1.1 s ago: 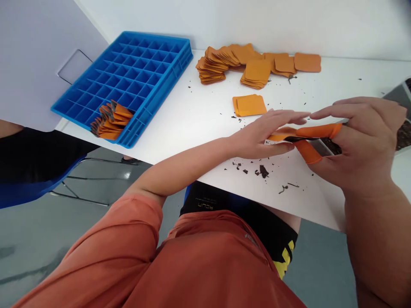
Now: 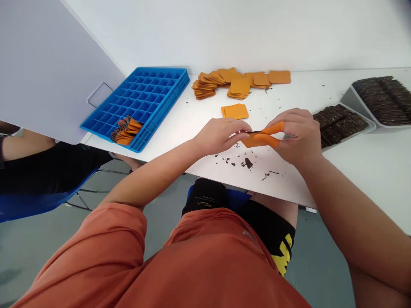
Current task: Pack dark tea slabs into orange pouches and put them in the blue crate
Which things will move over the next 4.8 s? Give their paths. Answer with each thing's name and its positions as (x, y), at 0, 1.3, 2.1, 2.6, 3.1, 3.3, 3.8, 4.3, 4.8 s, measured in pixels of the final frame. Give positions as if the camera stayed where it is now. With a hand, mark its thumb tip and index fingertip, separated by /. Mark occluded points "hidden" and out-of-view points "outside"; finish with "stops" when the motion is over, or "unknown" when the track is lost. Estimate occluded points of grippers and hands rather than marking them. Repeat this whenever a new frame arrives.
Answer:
orange foil-lined pouch: (256, 139) (260, 135) (231, 143) (133, 127) (132, 130) (134, 129) (131, 128) hidden hidden
left hand: (247, 135)/(250, 132) (259, 135)/(243, 137) (227, 142)/(228, 141) (124, 124)/(130, 122) (134, 129)/(140, 127) (140, 128)/(139, 127) (144, 132)/(141, 129) (152, 133)/(140, 133) (182, 113)/(173, 97)
right hand: (254, 137)/(265, 136) (263, 131)/(259, 133) (248, 143)/(248, 133) (244, 149)/(241, 144) (245, 150)/(240, 147) (244, 151)/(239, 148) (245, 150)/(240, 147) (247, 148)/(243, 126) (248, 144)/(244, 123)

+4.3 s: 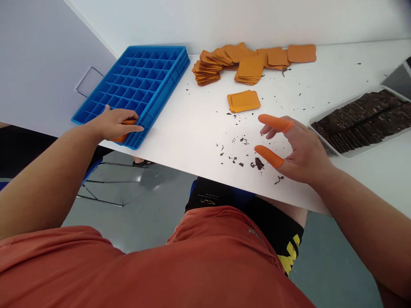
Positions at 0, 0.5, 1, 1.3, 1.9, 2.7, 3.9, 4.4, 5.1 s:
orange foil-lined pouch: (244, 100) (244, 100) (243, 98) (239, 95) (275, 108) (269, 125) (278, 123) (276, 122) (270, 114)
left hand: (148, 126)/(135, 126) (180, 104)/(169, 83) (245, 108)/(242, 91) (237, 96)/(235, 95) (256, 106)/(257, 104) (280, 143)/(286, 119) (286, 152)/(294, 101) (282, 151)/(288, 97) (284, 148)/(282, 88)
right hand: (259, 148)/(257, 121) (261, 143)/(258, 118) (261, 141)/(257, 121) (260, 142)/(257, 120) (278, 122)/(291, 97) (272, 128)/(279, 137) (315, 128)/(335, 123) unknown

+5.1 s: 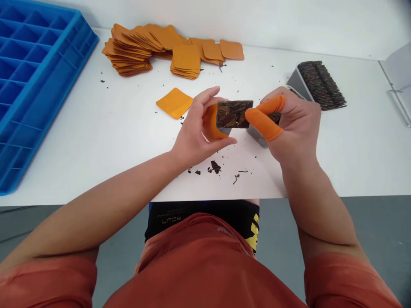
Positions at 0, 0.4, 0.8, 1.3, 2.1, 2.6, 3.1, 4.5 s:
orange foil-lined pouch: (215, 121) (219, 124) (213, 119) (212, 118) (212, 123) (213, 134) (213, 127) (209, 129)
dark tea slab: (234, 114) (234, 125) (222, 121) (221, 120) (217, 128) (214, 137) (216, 131) hidden
left hand: (235, 153)/(221, 91) (238, 154)/(232, 97) (231, 147)/(218, 97) (234, 149)/(220, 100) (237, 160)/(215, 109) (236, 163)/(215, 102) (237, 150)/(208, 99) (215, 117)/(209, 119)
right hand: (245, 112)/(256, 122) (232, 122)/(240, 130) (250, 109)/(244, 123) (220, 137)/(222, 122) (223, 143)/(225, 127) (215, 154)/(226, 130) (224, 146)/(228, 136) (224, 133)/(226, 114)

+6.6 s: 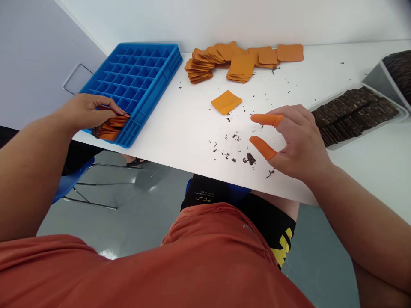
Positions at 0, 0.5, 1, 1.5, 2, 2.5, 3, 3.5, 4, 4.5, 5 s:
orange foil-lined pouch: (226, 103) (226, 103) (226, 103) (226, 103) (226, 103) (226, 103) (223, 94) (228, 95) (231, 86) (254, 102) (251, 111)
right hand: (256, 139)/(251, 121) (255, 139)/(251, 125) (258, 135)/(254, 111) (247, 156)/(239, 126) (244, 157)/(233, 133) (248, 149)/(244, 114) (249, 146)/(244, 116) (247, 146)/(246, 115) (253, 135)/(250, 119) (266, 118)/(273, 104) (262, 121)/(266, 120)

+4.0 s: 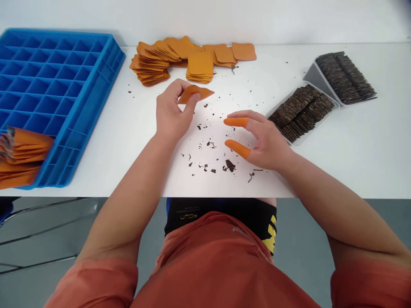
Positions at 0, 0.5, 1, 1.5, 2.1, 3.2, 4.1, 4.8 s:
orange foil-lined pouch: (195, 94) (227, 114) (224, 123) (236, 144) (234, 148) (234, 140) (228, 137) (224, 127)
left hand: (205, 93)/(197, 95) (232, 122)/(226, 118) (243, 153)/(243, 120) (251, 163)/(246, 151) (237, 153)/(238, 150) (241, 159)/(229, 129) (236, 145)/(228, 132) (238, 133)/(222, 122)
right hand: (229, 144)/(222, 127) (239, 126)/(243, 110) (236, 130)/(239, 127) (227, 144)/(253, 144) (244, 147)/(236, 135) (239, 143)/(238, 135) (279, 107)/(283, 81) (272, 122)/(286, 126)

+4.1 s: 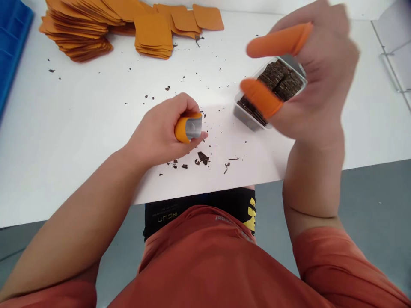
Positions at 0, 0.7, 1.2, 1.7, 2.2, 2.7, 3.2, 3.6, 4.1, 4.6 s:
orange foil-lined pouch: (189, 128) (179, 115) (183, 114) (182, 115) (188, 114) (197, 128) (199, 129) (201, 122) outside outside
dark tea slab: hidden hidden hidden hidden (260, 69) (207, 120) (206, 125) hidden hidden hidden
left hand: (204, 137)/(193, 122) (204, 122)/(183, 111) (202, 125)/(188, 107) (203, 125)/(187, 107) (206, 126)/(190, 107) (218, 146)/(209, 123) (206, 148)/(215, 130) (206, 125)/(216, 125) outside outside
right hand: (243, 86)/(246, 52) (242, 107)/(256, 111) (248, 98)/(265, 104) (243, 116)/(261, 114) (249, 57)/(273, 80) (220, 121)/(219, 120) (209, 141)/(195, 110) (215, 124)/(219, 118) (210, 130)/(206, 117) (208, 132)/(201, 120)

